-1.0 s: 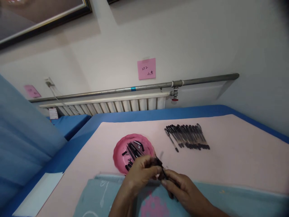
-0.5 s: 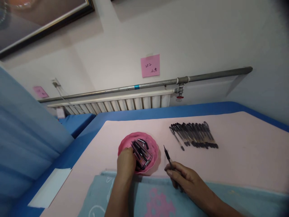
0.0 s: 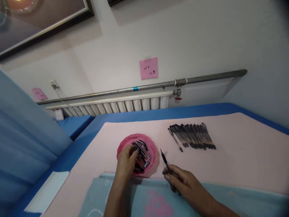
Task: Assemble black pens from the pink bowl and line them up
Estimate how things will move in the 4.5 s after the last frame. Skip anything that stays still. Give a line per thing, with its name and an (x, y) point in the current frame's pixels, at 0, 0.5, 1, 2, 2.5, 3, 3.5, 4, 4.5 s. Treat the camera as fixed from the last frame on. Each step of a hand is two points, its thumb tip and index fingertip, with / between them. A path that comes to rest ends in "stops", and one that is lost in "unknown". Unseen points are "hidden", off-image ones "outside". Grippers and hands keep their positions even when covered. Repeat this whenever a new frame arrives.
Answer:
black gel pen with clear barrel: (169, 169) (164, 175) (163, 176) (163, 171) (162, 169) (161, 170) (161, 168) (162, 171) (161, 173)
right hand: (164, 174)/(165, 179) (163, 182)/(163, 188) (163, 184)/(166, 191) (164, 178)/(167, 181) (166, 176)/(165, 177) (165, 179)/(165, 176) (166, 175)/(165, 179) (165, 178)/(163, 175) (165, 179)/(163, 180)

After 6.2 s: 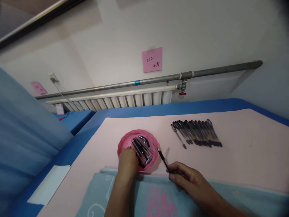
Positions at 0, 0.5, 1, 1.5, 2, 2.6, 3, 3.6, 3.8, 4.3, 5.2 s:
black gel pen with clear barrel: (167, 166) (171, 165) (197, 162) (198, 161) (196, 161) (196, 161) (195, 161) (194, 158) (195, 159) (192, 157) (188, 157)
small black pen end plug: hidden hidden (168, 161) (170, 164) (171, 167) stops
left hand: (138, 156)/(138, 156) (144, 148)/(146, 146) (169, 163)/(166, 160) (171, 163)/(168, 163) (174, 166)/(170, 165) (175, 166)/(172, 167) (174, 165)/(171, 166) (175, 165)/(170, 166) (175, 165)/(171, 166) (176, 165)/(170, 165) (172, 169)/(173, 172)
right hand: (169, 173)/(168, 173) (170, 171)/(172, 172) (185, 163)/(184, 159) (188, 162)/(185, 159) (187, 163)/(183, 159) (183, 162)/(182, 166) (184, 160)/(181, 160) (184, 158)/(184, 162) (183, 159)/(181, 160) (182, 159)/(178, 157) (179, 158)/(182, 166)

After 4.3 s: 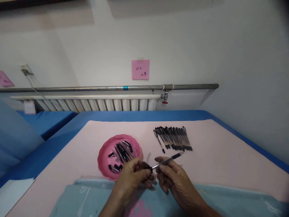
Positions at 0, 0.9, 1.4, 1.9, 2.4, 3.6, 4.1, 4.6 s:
black gel pen with clear barrel: (168, 160) (165, 160) (163, 159) (161, 159) (163, 150) (156, 153) (146, 165) (147, 165)
left hand: (154, 169)/(148, 170) (150, 173)/(152, 175) (152, 172)/(153, 173) (151, 172)/(152, 174) (152, 172)/(153, 177) (114, 168)/(118, 166) (121, 158)/(122, 156) (121, 158)/(123, 157)
right hand: (159, 163)/(156, 161) (157, 162)/(159, 170) (156, 164)/(154, 168) (155, 161)/(155, 167) (161, 154)/(162, 158) (156, 160)/(157, 162) (153, 170)/(147, 166) (154, 170)/(147, 166)

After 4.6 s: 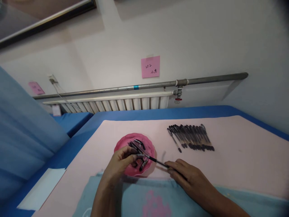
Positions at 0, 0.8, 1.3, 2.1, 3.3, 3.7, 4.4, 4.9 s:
black gel pen with clear barrel: (163, 164) (163, 164) (161, 165) (157, 162) hidden hidden hidden hidden
black gel pen with clear barrel: hidden hidden hidden hidden hidden hidden (157, 153) (166, 159)
clear and black pen cap: (139, 156) (139, 156) (142, 159) (144, 152) hidden hidden hidden hidden
left hand: (137, 155)/(138, 154) (137, 154)/(138, 154) (142, 157)/(142, 156) (147, 155)/(143, 146) unknown
right hand: (170, 169)/(163, 165) (172, 169)/(164, 166) (172, 170)/(164, 167) (174, 170)/(167, 169) (166, 165)/(163, 168) (166, 165)/(163, 168) (161, 158)/(156, 158) (163, 152)/(165, 160)

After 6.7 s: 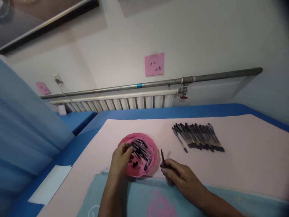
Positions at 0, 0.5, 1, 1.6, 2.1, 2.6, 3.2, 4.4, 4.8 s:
black gel pen with clear barrel: (165, 169) (166, 167) (179, 155) (179, 155) (180, 155) (180, 155) (180, 155) (179, 152) (179, 152)
small black pen end plug: hidden hidden (158, 162) (161, 163) (163, 162) (162, 162) (162, 162) (166, 162) (167, 161)
left hand: (134, 147)/(134, 148) (138, 160)/(139, 158) (161, 166)/(157, 164) (163, 164)/(158, 164) (165, 162)/(160, 163) (166, 161)/(160, 163) (167, 161)/(160, 162) (167, 164)/(167, 167) unknown
right hand: (162, 168)/(164, 173) (163, 164)/(166, 171) (176, 154)/(172, 154) (174, 153)/(174, 158) (173, 153)/(174, 160) (173, 155)/(170, 154) (171, 156)/(169, 155) (170, 154)/(173, 161) (170, 153)/(174, 161)

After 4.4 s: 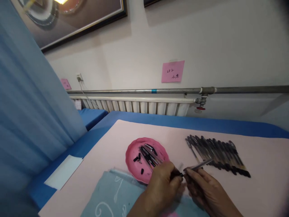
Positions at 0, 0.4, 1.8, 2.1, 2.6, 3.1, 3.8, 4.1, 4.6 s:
black gel pen with clear barrel: (196, 168) (196, 167) (170, 183) (171, 186) (176, 184) (178, 176) (190, 167) (190, 166) (187, 170)
small black pen end plug: (180, 175) (181, 174) (186, 216) (185, 216) (187, 212) (183, 199) (185, 181) (185, 184) (183, 188)
right hand: (185, 167)/(188, 176) (185, 166)/(189, 176) (171, 196)/(180, 203) (171, 194)/(180, 203) (174, 188)/(181, 198) (175, 181)/(180, 190) (184, 169)/(180, 171) (182, 170)/(186, 174) (180, 170)/(184, 181)

